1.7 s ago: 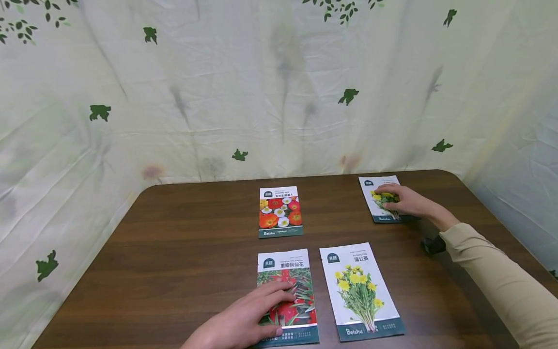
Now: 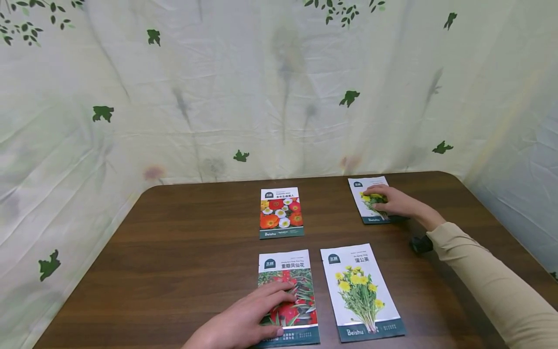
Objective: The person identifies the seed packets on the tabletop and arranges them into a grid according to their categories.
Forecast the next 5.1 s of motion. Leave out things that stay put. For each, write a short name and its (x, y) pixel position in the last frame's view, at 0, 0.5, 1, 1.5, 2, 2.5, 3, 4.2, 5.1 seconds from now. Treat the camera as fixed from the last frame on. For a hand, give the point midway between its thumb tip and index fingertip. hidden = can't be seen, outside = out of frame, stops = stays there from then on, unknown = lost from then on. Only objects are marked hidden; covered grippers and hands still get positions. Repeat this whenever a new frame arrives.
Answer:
yellow dandelion seed packet: (374, 200) (370, 200) (367, 200) (365, 201) (360, 201) (354, 201) (351, 203) (342, 205) (335, 206)
right hand: (359, 200) (356, 200) (352, 201) (350, 201) (345, 201) (340, 201) (337, 203) (327, 205) (321, 207)

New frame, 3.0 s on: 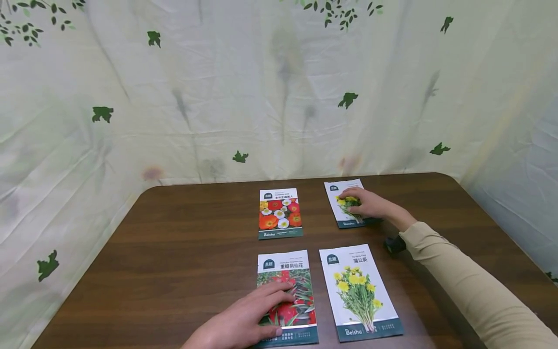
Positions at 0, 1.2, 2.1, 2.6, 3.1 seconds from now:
yellow dandelion seed packet: (350, 204) (341, 206) (333, 207) (331, 209) (329, 210)
right hand: (335, 203) (326, 206) (319, 208) (315, 209) (313, 209)

